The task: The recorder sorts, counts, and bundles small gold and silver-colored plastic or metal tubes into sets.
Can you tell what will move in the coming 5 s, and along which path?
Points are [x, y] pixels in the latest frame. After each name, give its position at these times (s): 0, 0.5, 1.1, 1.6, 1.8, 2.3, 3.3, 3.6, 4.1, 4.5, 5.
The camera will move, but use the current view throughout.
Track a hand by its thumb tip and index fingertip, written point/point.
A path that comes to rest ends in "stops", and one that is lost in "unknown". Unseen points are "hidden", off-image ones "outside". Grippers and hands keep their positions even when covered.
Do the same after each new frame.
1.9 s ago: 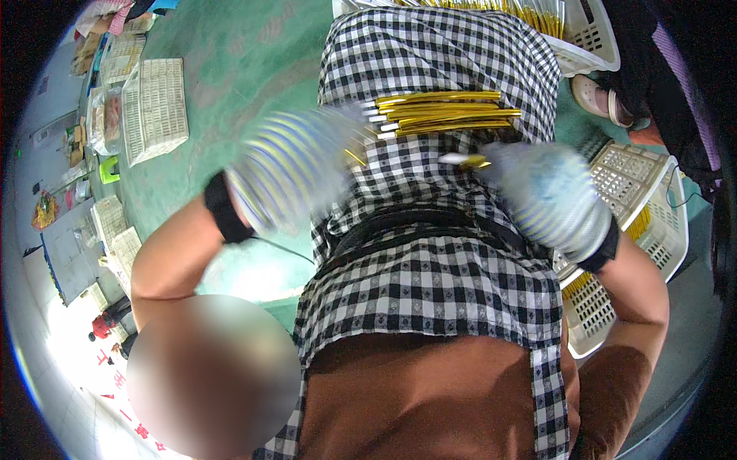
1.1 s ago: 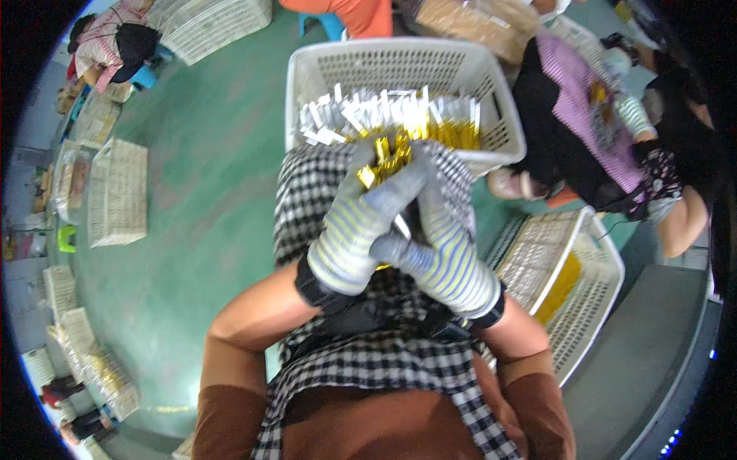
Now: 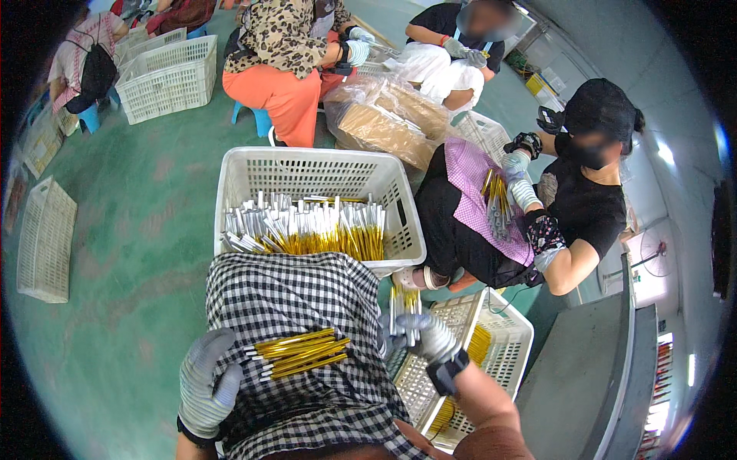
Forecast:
bunch of gold tubes with white tips: [299, 353] [299, 353] [301, 350] [288, 356] [288, 358] [285, 361] [291, 384] [295, 391] [314, 386] [315, 377] [315, 366]
left hand: [236, 373]/[229, 341] [251, 388]/[244, 363] [265, 371]/[254, 332] [279, 373]/[268, 336] [286, 376]/[274, 338] [286, 374]/[279, 336] [285, 401]/[286, 365] [286, 407]/[287, 366] [289, 409]/[299, 373] [277, 391]/[300, 373] [271, 385]/[299, 365]
right hand: [401, 320]/[386, 317] [394, 177]/[399, 166] [346, 358]/[341, 319] [315, 387]/[303, 344] [312, 375]/[297, 337] [305, 352]/[289, 329] [314, 380]/[290, 363] [323, 390]/[295, 370] [344, 238]/[339, 232] [290, 229]/[288, 227] [275, 250]/[282, 220]

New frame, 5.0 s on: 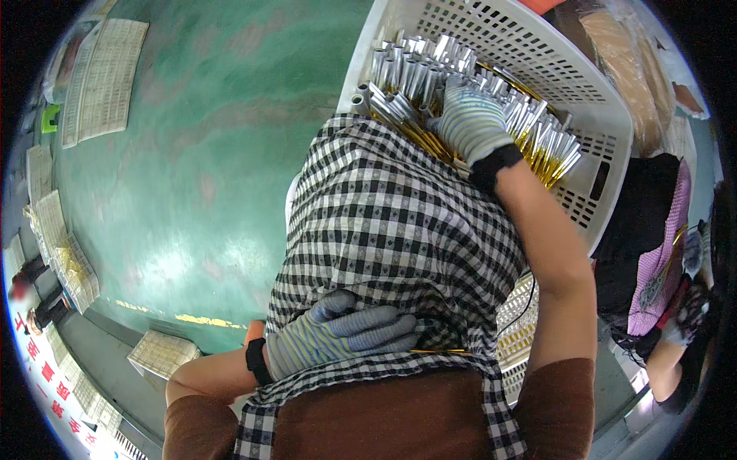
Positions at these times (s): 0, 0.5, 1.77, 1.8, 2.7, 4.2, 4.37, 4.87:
bunch of gold tubes with white tips: [428, 351] hidden [438, 353] [438, 353] [412, 346] [412, 382] stops
bunch of long gold and silver tubes: [401, 118] [373, 98] [464, 102] [464, 102] [560, 127] [529, 356] [486, 324] [476, 381]
left hand: [364, 339]/[409, 330] [365, 347]/[412, 337] [363, 340]/[410, 334] [364, 341]/[409, 335] [382, 349]/[420, 327] [483, 319]/[521, 263] [469, 331]/[510, 256] [466, 326]/[498, 289]
right hand: [433, 121]/[457, 84] [379, 98]/[381, 83] [393, 151]/[384, 134] [395, 147]/[384, 130] [596, 87]/[602, 72] [449, 433]/[597, 449] [393, 354]/[501, 346] outside

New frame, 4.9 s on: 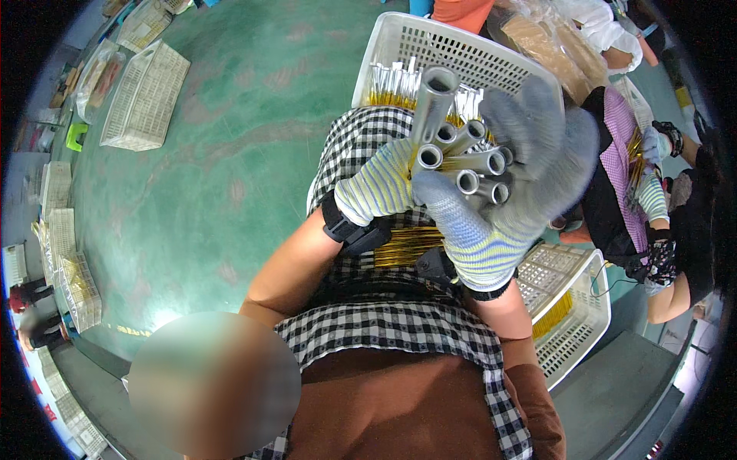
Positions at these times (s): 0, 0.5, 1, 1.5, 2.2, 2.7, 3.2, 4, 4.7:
bunch of long gold and silver tubes: [451, 155] [460, 166] [451, 173] [430, 116] [427, 185] [413, 180] [383, 178] [443, 174] [441, 188]
gold and silver tube: hidden hidden [507, 135] [563, 237] [443, 221] [446, 213] [323, 135] [324, 156] [387, 201]
left hand: [446, 177]/[458, 148] [444, 209]/[455, 176] [446, 203]/[456, 168] [444, 162]/[439, 147] [388, 195]/[411, 158] [412, 229]/[419, 205] [338, 157]/[345, 142] [344, 157]/[346, 136] [384, 198]/[395, 167]
right hand: [421, 191]/[559, 108] [444, 168]/[459, 101] [528, 138]/[555, 95] [641, 245]/[662, 224] [511, 211]/[516, 195] [497, 205]/[510, 185] [397, 201]/[390, 150] [470, 168]/[476, 157] [494, 185]/[480, 170]

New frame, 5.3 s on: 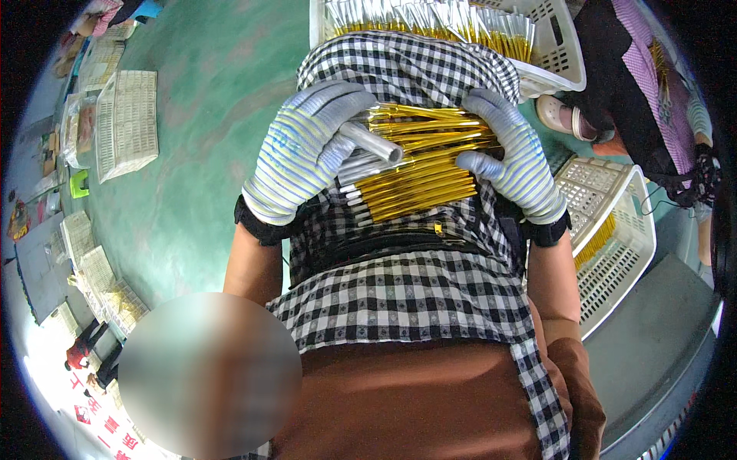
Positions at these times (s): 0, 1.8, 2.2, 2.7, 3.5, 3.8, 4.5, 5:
bunch of long gold and silver tubes: [424, 132] [409, 134] stops
gold and silver tube: [363, 139] [404, 183] [442, 176] [521, 98] [441, 248] [439, 228] [531, 134] [417, 99]
left hand: [364, 143]/[369, 98] [399, 200]/[408, 162] [388, 195]/[404, 171] [376, 142]/[352, 64] [406, 262]/[402, 238] [399, 247]/[398, 222] [375, 241]/[391, 207] [347, 186]/[371, 148]
right hand: [465, 154]/[472, 104] [529, 220]/[588, 84] [485, 213]/[498, 88] [490, 160]/[464, 157] [467, 264]/[457, 237] [471, 249]/[468, 226] [539, 156]/[537, 130] [436, 97]/[430, 79]

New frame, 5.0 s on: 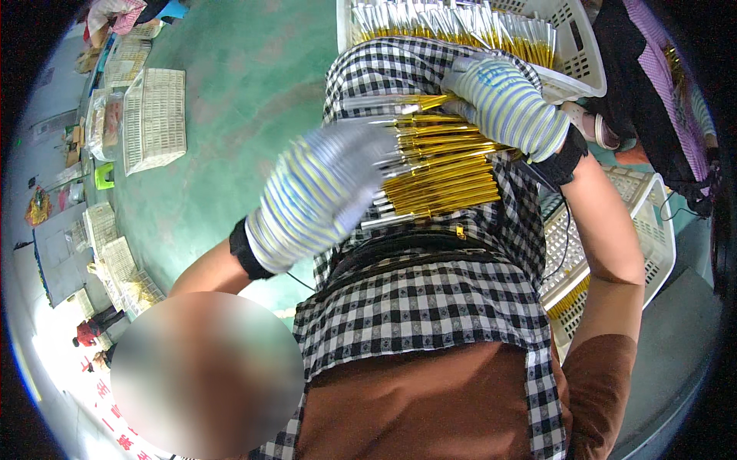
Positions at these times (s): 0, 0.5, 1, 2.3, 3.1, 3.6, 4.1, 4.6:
gold and silver tube: [435, 102] [456, 175] [541, 172] [438, 124] [466, 263] [513, 244] [404, 192] hidden
gold and silver tube: [424, 99] [434, 196] [545, 191] [429, 116] [455, 253] [503, 232] [400, 186] hidden
gold and silver tube: hidden [429, 116] [429, 116] [397, 120] [434, 214] [486, 194] [396, 178] hidden
left hand: [367, 184]/[390, 148] [376, 184]/[400, 160] [281, 153]/[289, 158] [378, 134]/[382, 110] [397, 224]/[389, 213] [346, 208]/[346, 189] [368, 259]/[387, 237] [380, 233]/[405, 207]
right hand: [453, 101]/[447, 84] [461, 216]/[462, 229] [552, 194]/[548, 172] [457, 124]/[443, 101] [478, 223]/[472, 197] [514, 215]/[516, 195] [438, 195]/[415, 169] [472, 126]/[458, 100]

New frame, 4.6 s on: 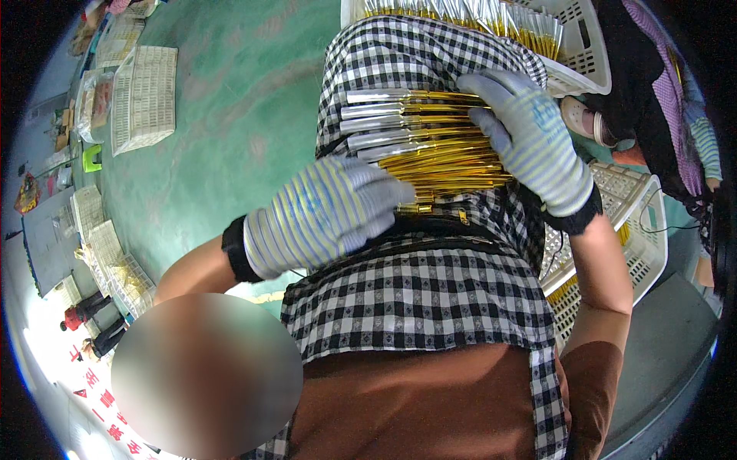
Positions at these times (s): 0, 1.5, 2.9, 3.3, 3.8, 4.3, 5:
gold and silver tube: [438, 95] [480, 162] hidden hidden hidden hidden hidden
gold and silver tube: [433, 108] [433, 108] [432, 144] [425, 194] [428, 200] [440, 198] hidden
left hand: [377, 218]/[405, 192] [346, 185]/[338, 192] [383, 145]/[400, 120] [380, 213]/[385, 199] [368, 207]/[368, 192] [376, 203]/[371, 173] [350, 126]/[353, 102]
right hand: [480, 113]/[467, 85] [504, 181]/[503, 159] [460, 161]/[450, 143] [474, 196]/[474, 165] [478, 207]/[473, 186] [484, 222]/[463, 205] [476, 156]/[467, 125]

